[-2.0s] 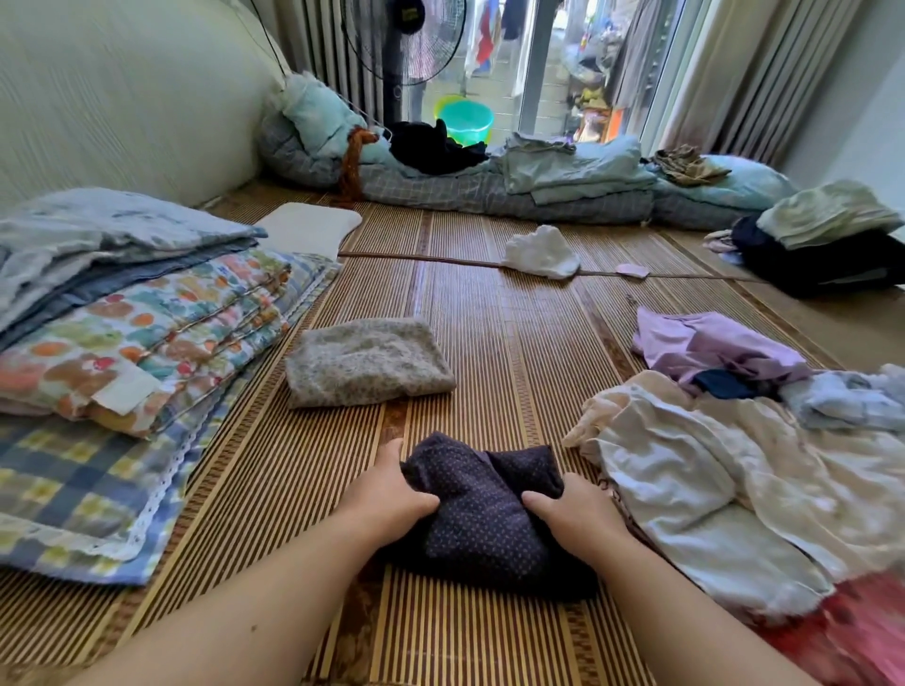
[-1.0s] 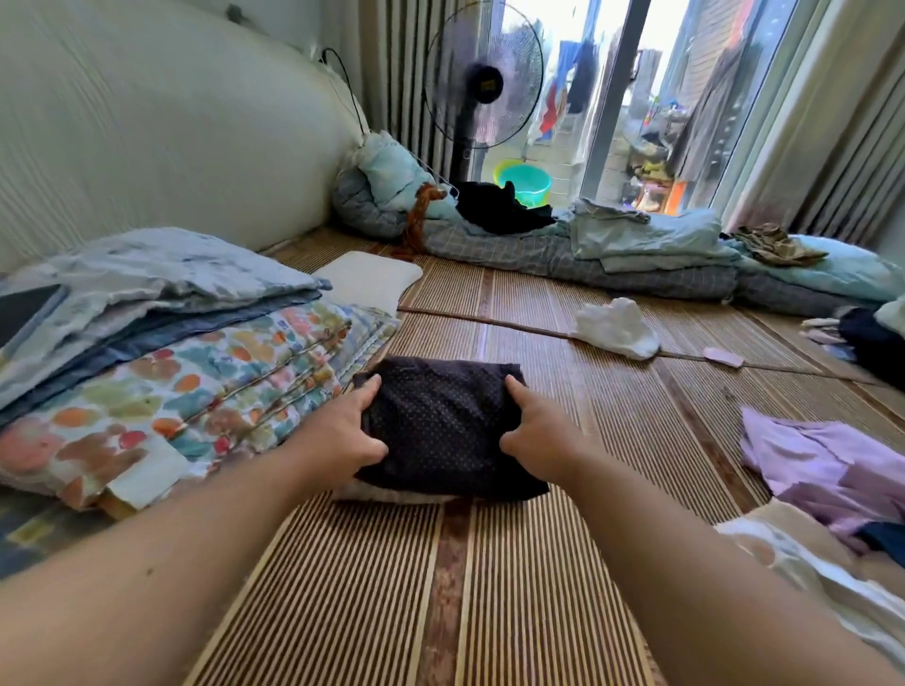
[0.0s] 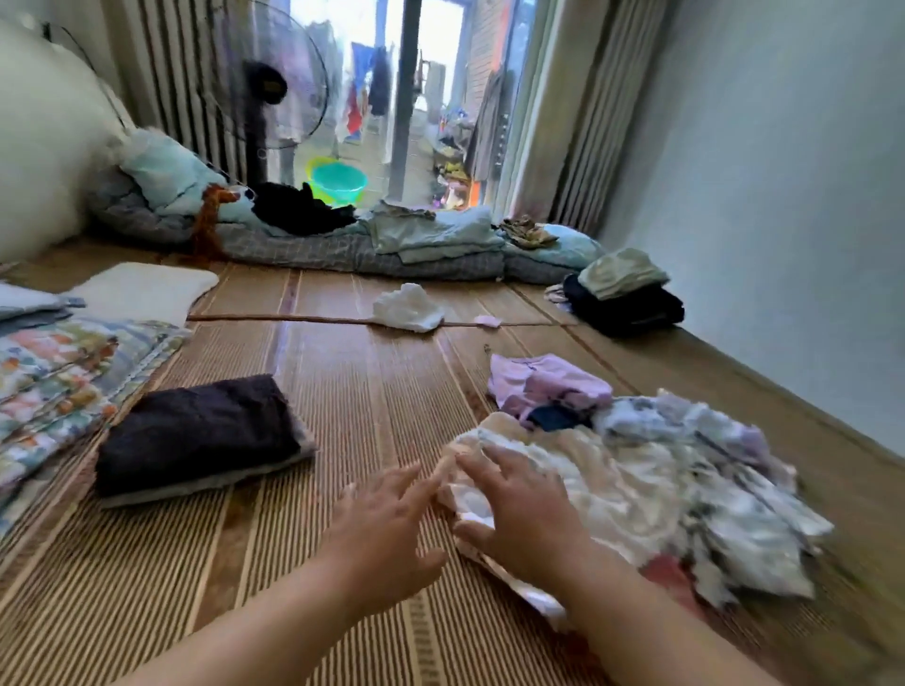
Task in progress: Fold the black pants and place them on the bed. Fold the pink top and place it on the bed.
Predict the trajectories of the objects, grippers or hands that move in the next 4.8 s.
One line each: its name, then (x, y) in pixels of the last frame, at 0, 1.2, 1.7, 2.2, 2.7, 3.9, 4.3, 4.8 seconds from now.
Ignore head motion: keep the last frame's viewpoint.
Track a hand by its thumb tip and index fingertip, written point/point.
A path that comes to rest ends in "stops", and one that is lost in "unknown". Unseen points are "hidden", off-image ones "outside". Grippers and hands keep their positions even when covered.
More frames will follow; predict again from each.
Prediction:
pale pink camisole top: (601, 474) (530, 426) (534, 355) (460, 414) (262, 404) (301, 542) (309, 566) (299, 521)
left hand: (451, 549)/(443, 459) (565, 402)/(573, 417) (636, 367)/(532, 266) (290, 493)/(291, 503) outside (120, 390)/(97, 404) (179, 520)/(189, 493) outside
right hand: (452, 518)/(457, 441) (697, 412)/(670, 415) (795, 45)/(782, 118) outside/(765, 64) (564, 234)/(545, 251) (427, 404)/(407, 401) (375, 462)/(374, 447) (389, 682)/outside

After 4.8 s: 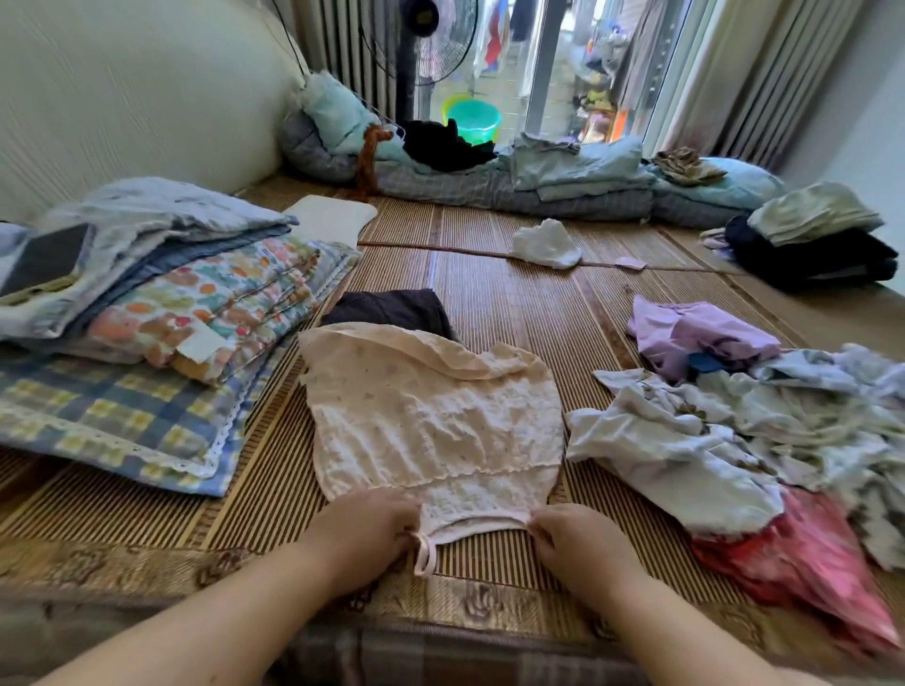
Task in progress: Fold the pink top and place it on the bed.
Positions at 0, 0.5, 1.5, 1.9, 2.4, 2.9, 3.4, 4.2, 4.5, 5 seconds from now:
pale pink camisole top: (431, 424) (425, 467) (415, 391) (472, 376) (447, 343) (431, 352) (485, 240) (420, 536) (406, 510) (411, 492)
left hand: (421, 529)/(417, 535) (377, 524)/(384, 531) (373, 253)/(356, 283) (413, 109)/(405, 142) (450, 56)/(437, 93) (381, 152)/(367, 180) (423, 73)/(416, 104) (318, 564)/(284, 577) (346, 437)/(333, 450) (356, 444)/(340, 411)
right hand: (532, 526)/(534, 541) (532, 559)/(504, 512) (538, 294)/(535, 330) (560, 153)/(548, 185) (578, 146)/(569, 164) (562, 134)/(536, 160) (585, 55)/(575, 50) (524, 563)/(522, 610) (504, 425)/(493, 446) (474, 420)/(482, 391)

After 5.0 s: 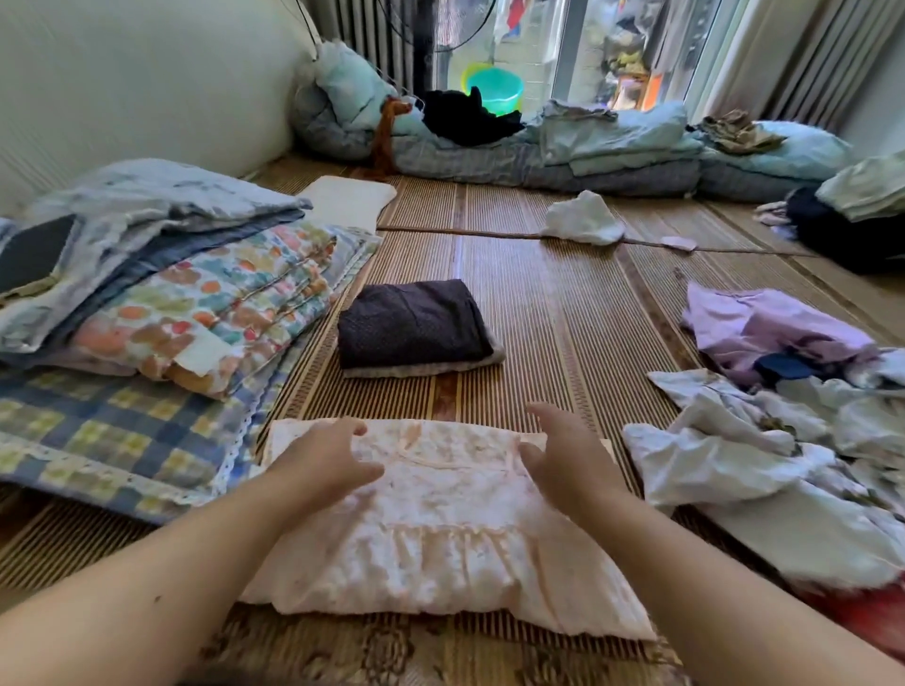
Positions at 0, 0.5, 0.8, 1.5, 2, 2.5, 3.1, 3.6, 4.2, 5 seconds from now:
pale pink camisole top: (445, 523) (422, 498) (420, 516) (474, 529) (505, 575) (527, 540) (519, 510) (514, 521) (518, 509) (422, 304)
left hand: (381, 466)/(362, 425) (341, 549)/(331, 492) (346, 620)/(338, 555) (355, 650)/(390, 566) (306, 585)/(302, 615) (487, 493)/(470, 406) (420, 572)/(453, 559) (431, 455)/(446, 419) (468, 496)/(467, 427) (375, 310)/(370, 263)
right hand: (518, 440)/(526, 404) (508, 504)/(467, 484) (474, 499)/(444, 467) outside/(484, 599) outside (620, 512)/(605, 492) (601, 618)/(585, 614) (622, 487)/(626, 448) (570, 505)/(595, 470) (491, 306)/(481, 266)

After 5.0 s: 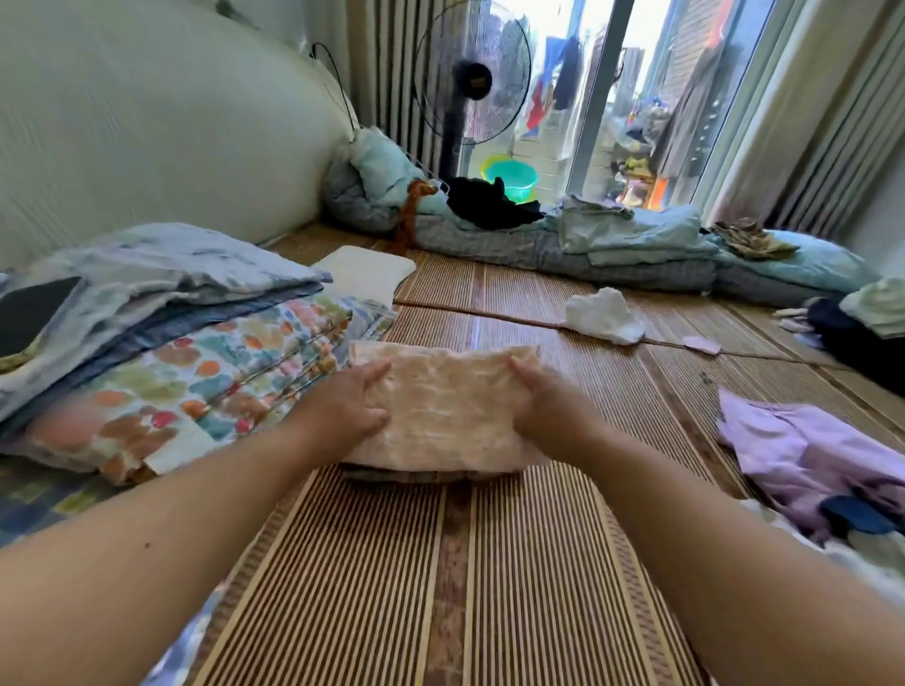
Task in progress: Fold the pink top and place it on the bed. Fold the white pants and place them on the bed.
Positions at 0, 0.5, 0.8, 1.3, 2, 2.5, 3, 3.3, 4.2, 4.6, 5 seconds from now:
white pants: (834, 559) (834, 559) (834, 559) outside (771, 464) (583, 588) outside outside outside outside outside
left hand: (390, 409)/(390, 354) (386, 416)/(394, 384) (538, 472)/(552, 422) (796, 674)/(810, 650) (714, 251)/(747, 301) (712, 19)/(801, 42) outside/(870, 199) unknown
right hand: (519, 413)/(509, 365) (478, 407)/(474, 370) (551, 451)/(555, 392) outside/(904, 661) outside outside unknown

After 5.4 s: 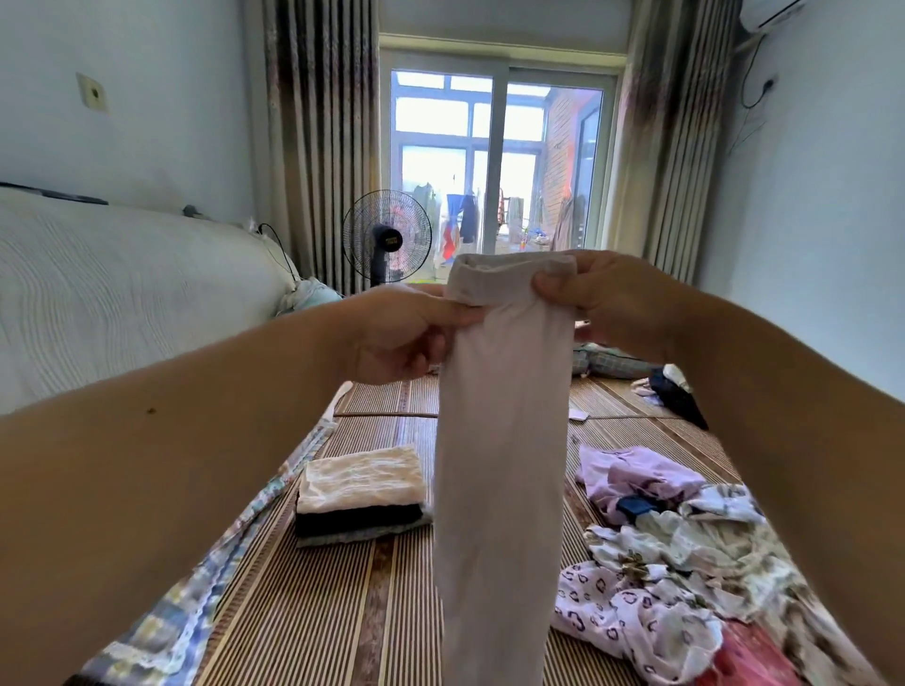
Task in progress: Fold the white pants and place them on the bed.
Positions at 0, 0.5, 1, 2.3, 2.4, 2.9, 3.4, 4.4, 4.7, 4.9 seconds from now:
white pants: (502, 474) (491, 462) (496, 370) (483, 646) (485, 646) (484, 645) (488, 598) (461, 645) (461, 646) (450, 613)
left hand: (484, 323)/(477, 319) (484, 329)/(485, 331) (493, 346)/(489, 314) (458, 676)/(453, 613) outside/(473, 645) outside (458, 540)/(460, 557) (436, 634)/(395, 616) (430, 634)/(434, 584) (421, 601)/(429, 543)
right hand: (526, 285)/(516, 289) (514, 306)/(512, 309) (533, 315)/(526, 310) (519, 624)/(532, 594) (522, 640)/(517, 608) outside (538, 562)/(525, 576) (482, 611)/(518, 613) (477, 629)/(482, 627) (469, 594)/(483, 580)

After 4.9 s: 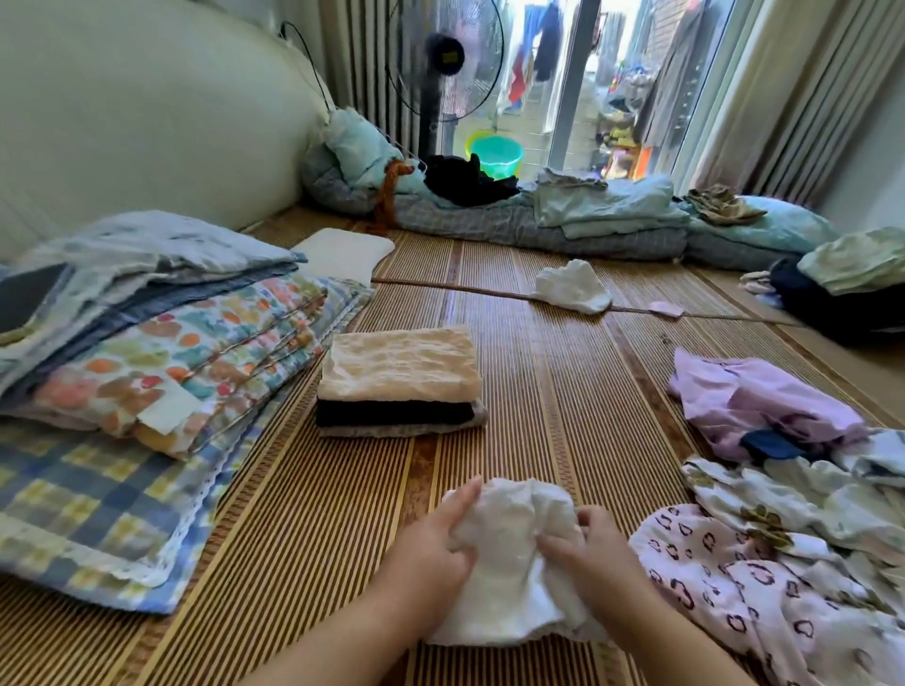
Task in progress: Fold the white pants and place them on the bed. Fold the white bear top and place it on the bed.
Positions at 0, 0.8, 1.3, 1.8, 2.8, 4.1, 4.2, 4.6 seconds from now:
white pants: (509, 563) (401, 358) (387, 350) stops
white bear-print top: (764, 516) (764, 516) (764, 516) (764, 516) (880, 568) (597, 656) (617, 638) (609, 662)
left hand: (470, 540)/(487, 470) (368, 359)/(364, 338) (546, 462)/(550, 400) (782, 672)/(771, 569) (810, 595)/(765, 472) (782, 602)/(660, 522) (720, 606)/(682, 564) (645, 526)/(694, 574)
right hand: (535, 538)/(553, 519) (423, 347)/(426, 335) (560, 442)/(570, 383) (782, 666)/(789, 604) outside (691, 414)/(697, 488) (717, 408)/(718, 473) (637, 609)/(655, 563)

